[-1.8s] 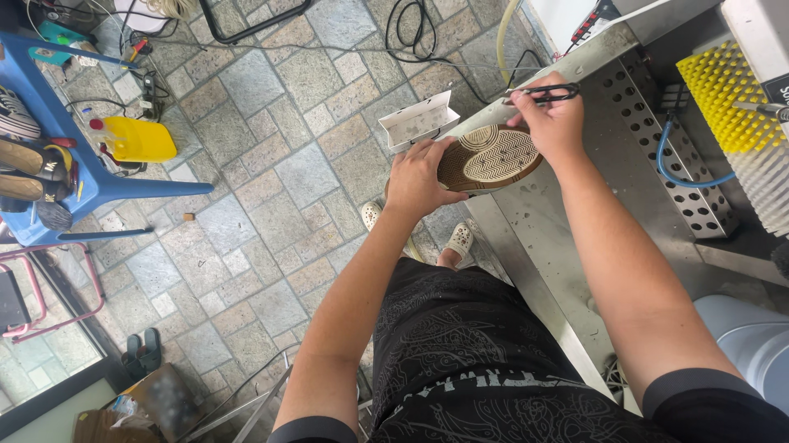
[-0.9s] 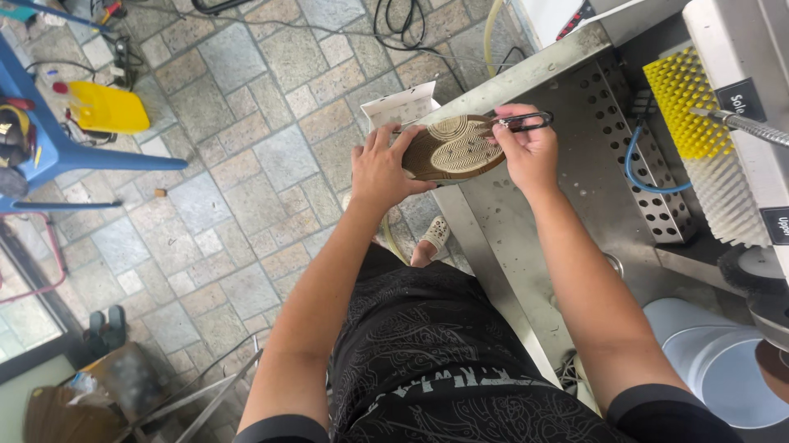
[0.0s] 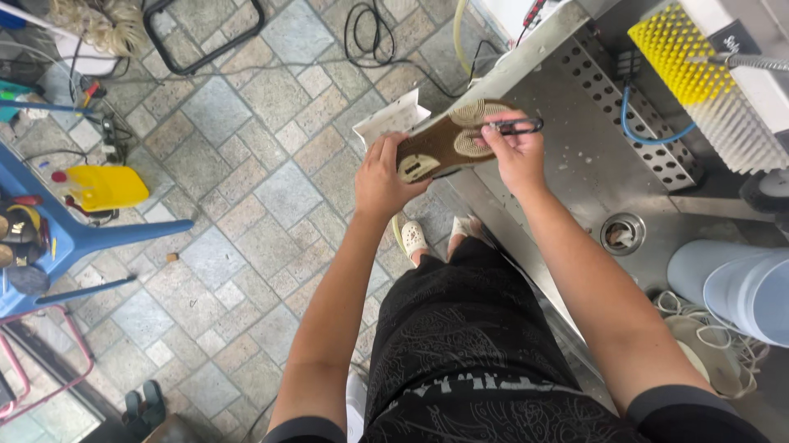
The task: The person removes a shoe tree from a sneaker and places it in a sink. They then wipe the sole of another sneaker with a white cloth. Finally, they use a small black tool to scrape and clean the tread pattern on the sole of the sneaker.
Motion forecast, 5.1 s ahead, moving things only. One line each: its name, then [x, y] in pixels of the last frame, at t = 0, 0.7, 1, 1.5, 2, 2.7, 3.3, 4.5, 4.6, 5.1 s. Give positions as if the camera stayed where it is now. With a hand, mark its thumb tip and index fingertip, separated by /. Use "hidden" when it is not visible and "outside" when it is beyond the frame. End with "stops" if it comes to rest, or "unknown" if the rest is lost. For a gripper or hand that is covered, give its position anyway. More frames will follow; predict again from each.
small black snips: [513, 127] [502, 111] [495, 119] [502, 115] [495, 118] [486, 123] [491, 122] [485, 106] [483, 106] [474, 112]
right hand: [487, 132]/[490, 123] [475, 120]/[475, 111] [472, 131]/[470, 119] [478, 123]/[479, 115] [474, 125]/[474, 116] [463, 133]/[460, 123] [468, 132]/[465, 121] [459, 116]/[460, 105] [458, 117]/[459, 106] [454, 125]/[453, 115]

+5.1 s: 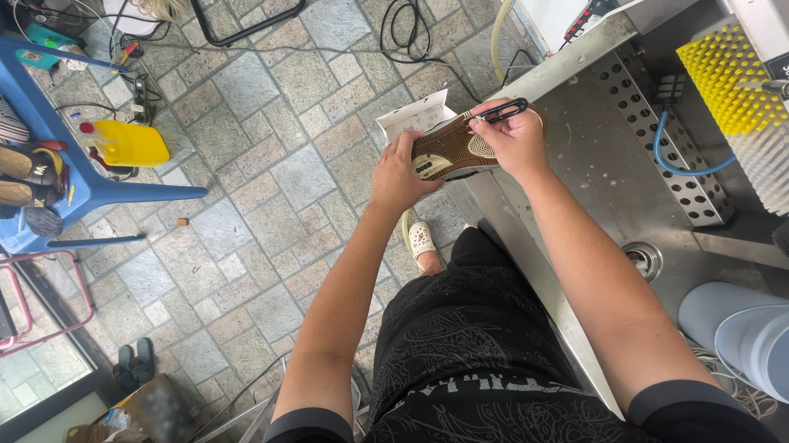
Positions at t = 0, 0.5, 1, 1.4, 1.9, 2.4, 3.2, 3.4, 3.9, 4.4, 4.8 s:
small black snips: [499, 112] [501, 116] [497, 118] [495, 120] [501, 113] [495, 122] [491, 122] [489, 121] [479, 112] [483, 122] [488, 120]
right hand: [477, 123]/[477, 112] [478, 118]/[476, 111] [475, 128]/[475, 119] [476, 130]/[473, 121] [479, 125]/[477, 116] [476, 139]/[475, 130] [474, 134]/[471, 126] [472, 134]/[469, 125] [464, 130]/[461, 122] [464, 138]/[462, 130] [467, 135]/[465, 127]

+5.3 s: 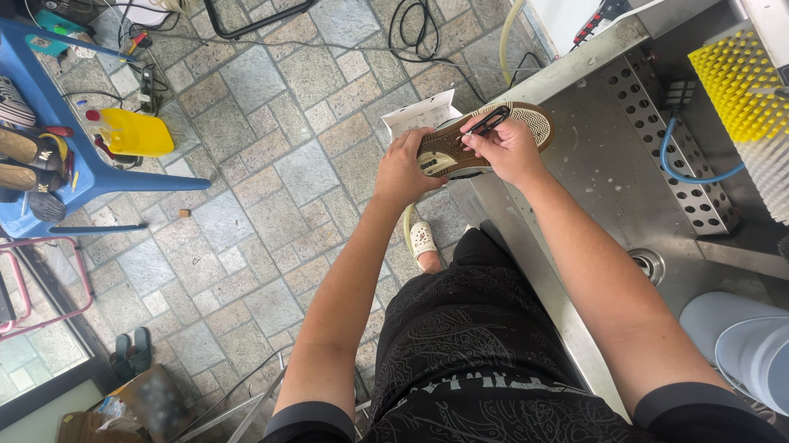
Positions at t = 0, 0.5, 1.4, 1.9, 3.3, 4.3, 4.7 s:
right hand: [468, 139]/[466, 132] [472, 132]/[470, 126] [474, 124]/[468, 114] [472, 137]/[470, 128] [469, 126]/[472, 118] [469, 126]/[472, 124] [472, 127]/[475, 125]

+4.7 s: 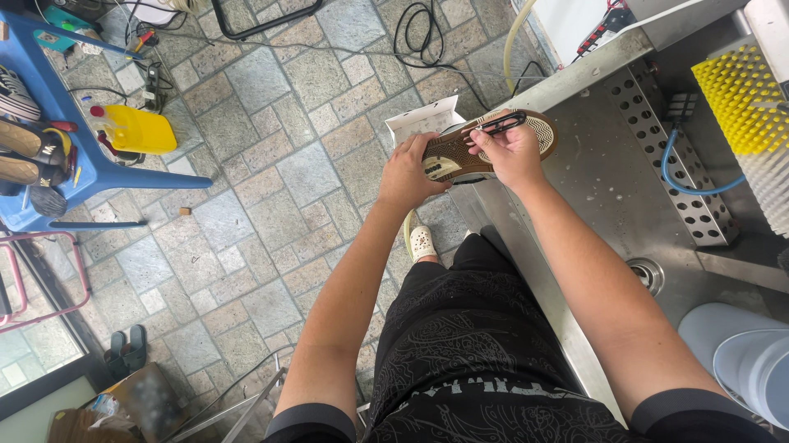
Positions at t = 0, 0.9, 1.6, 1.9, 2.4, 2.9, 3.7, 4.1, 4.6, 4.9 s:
small black snips: [498, 124] [496, 120] [503, 122] [497, 123] [507, 118] [510, 116] [495, 123] [486, 115] stops
left hand: [447, 189]/[436, 135] [447, 190]/[435, 136] [448, 189]/[435, 135] [450, 189]/[435, 135] [468, 175]/[434, 136] [453, 146]/[431, 145] [428, 138]/[428, 132] [442, 191]/[421, 137] stops
right hand: [476, 133]/[479, 131] [476, 129]/[478, 127] [478, 127]/[483, 128] [475, 130]/[477, 128] [483, 123]/[489, 122] [484, 123]/[489, 118] [472, 136]/[475, 130] [469, 131]/[473, 125] stops

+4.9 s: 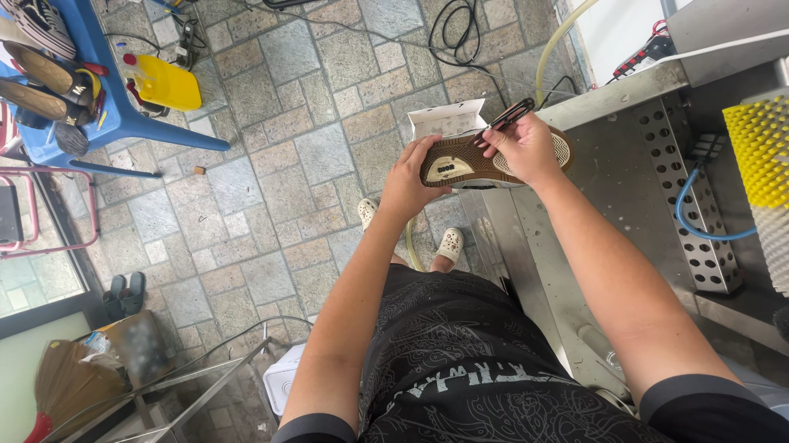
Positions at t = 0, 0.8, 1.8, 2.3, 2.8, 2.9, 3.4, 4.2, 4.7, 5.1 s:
small black snips: [507, 118] [542, 109] [556, 129] [515, 155] [546, 146] [542, 151] [524, 145] [520, 128] [502, 113] [497, 121]
left hand: [450, 195]/[439, 136] [452, 195]/[438, 133] [459, 191]/[452, 132] [458, 190]/[451, 132] [459, 191]/[451, 133] [458, 191]/[451, 133] [464, 186]/[458, 133] [468, 183]/[470, 169] [469, 181]/[467, 173] [467, 188]/[431, 147]
right hand: [486, 132]/[494, 129] [516, 108]/[532, 112] [529, 138]/[534, 132] [497, 155]/[506, 157] [520, 147]/[526, 141] [515, 153]/[519, 145] [503, 155]/[510, 147] [493, 137]/[502, 132] [481, 126]/[493, 121] [481, 134]/[487, 128]

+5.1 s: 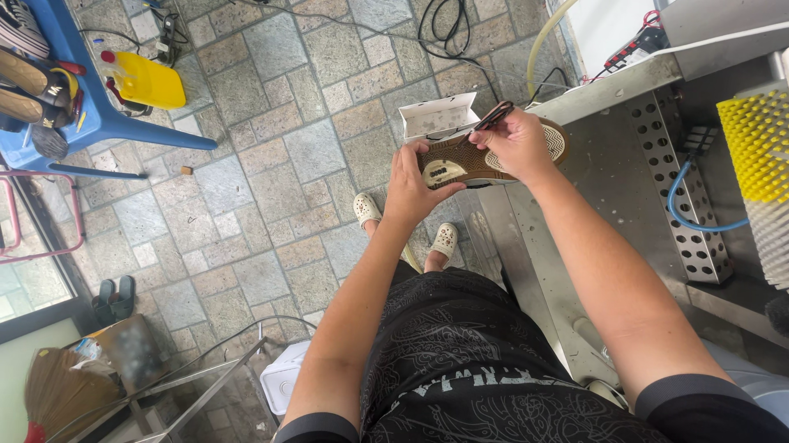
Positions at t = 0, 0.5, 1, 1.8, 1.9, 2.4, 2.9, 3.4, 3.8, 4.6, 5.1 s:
right hand: [475, 133]/[482, 127] [473, 127]/[479, 122] [475, 125]/[485, 118] [471, 127]/[481, 122] [471, 128]/[482, 123] [467, 135]/[476, 134] [474, 134]/[485, 136] [470, 135]/[482, 138] [466, 136]/[474, 138] [469, 141]/[480, 140] [466, 147]/[475, 147]

